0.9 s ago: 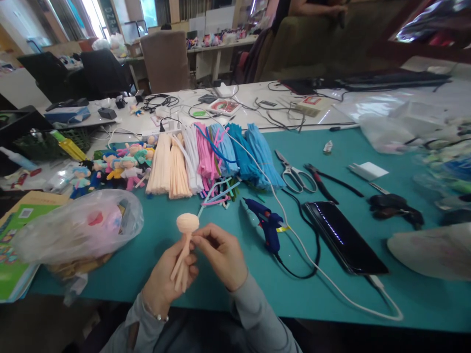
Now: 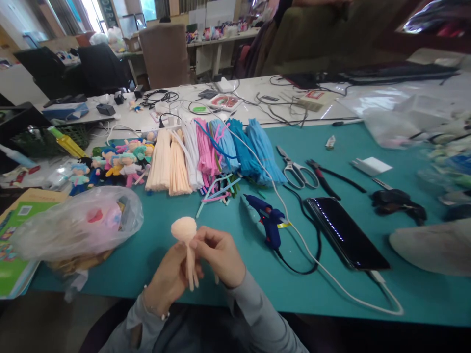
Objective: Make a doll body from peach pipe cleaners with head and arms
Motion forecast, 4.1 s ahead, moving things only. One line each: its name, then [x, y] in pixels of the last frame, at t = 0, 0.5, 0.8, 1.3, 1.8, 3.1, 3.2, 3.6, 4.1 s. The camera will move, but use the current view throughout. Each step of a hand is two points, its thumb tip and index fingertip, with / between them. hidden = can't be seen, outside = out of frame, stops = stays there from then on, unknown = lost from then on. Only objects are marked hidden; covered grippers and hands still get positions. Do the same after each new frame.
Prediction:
peach pipe cleaner doll: [186, 241] [189, 237] [190, 240] [191, 240] [191, 240] [181, 215] stops
left hand: [191, 235]/[192, 246] [192, 240]/[186, 242] [193, 240]/[188, 241] [193, 240]/[189, 243] [193, 240]/[188, 246] [185, 214]/[178, 218] stops
right hand: [187, 238]/[194, 248] [195, 240]/[191, 244] [198, 241]/[194, 250] [196, 241]/[195, 249] [194, 240]/[196, 249] [188, 226]/[194, 240] [191, 222]/[195, 240] [190, 227]/[189, 231] [190, 231]/[194, 234]

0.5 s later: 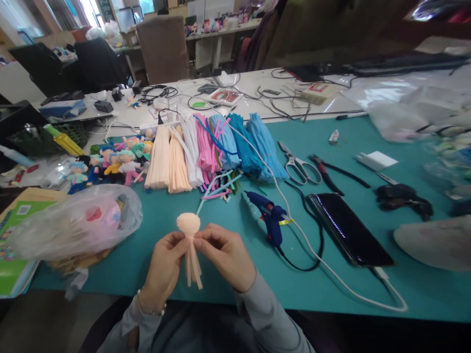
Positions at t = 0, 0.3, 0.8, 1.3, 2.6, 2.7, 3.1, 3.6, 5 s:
peach pipe cleaner doll: [189, 235] [190, 238] [191, 238] [191, 238] [181, 213] [182, 213] [183, 214] [183, 214] [187, 217]
left hand: [192, 238]/[186, 240] [193, 238]/[188, 239] [193, 238]/[189, 241] [193, 238]/[188, 244] [185, 212]/[177, 216] [186, 212]/[178, 216] [186, 212]/[179, 216] [187, 213]/[180, 217] [192, 216]/[185, 220]
right hand: [195, 238]/[191, 242] [198, 239]/[194, 248] [196, 239]/[196, 247] [194, 238]/[196, 247] [188, 224]/[194, 237] [191, 220]/[195, 238] [190, 225]/[189, 229] [190, 229]/[195, 231] [195, 222]/[195, 227]

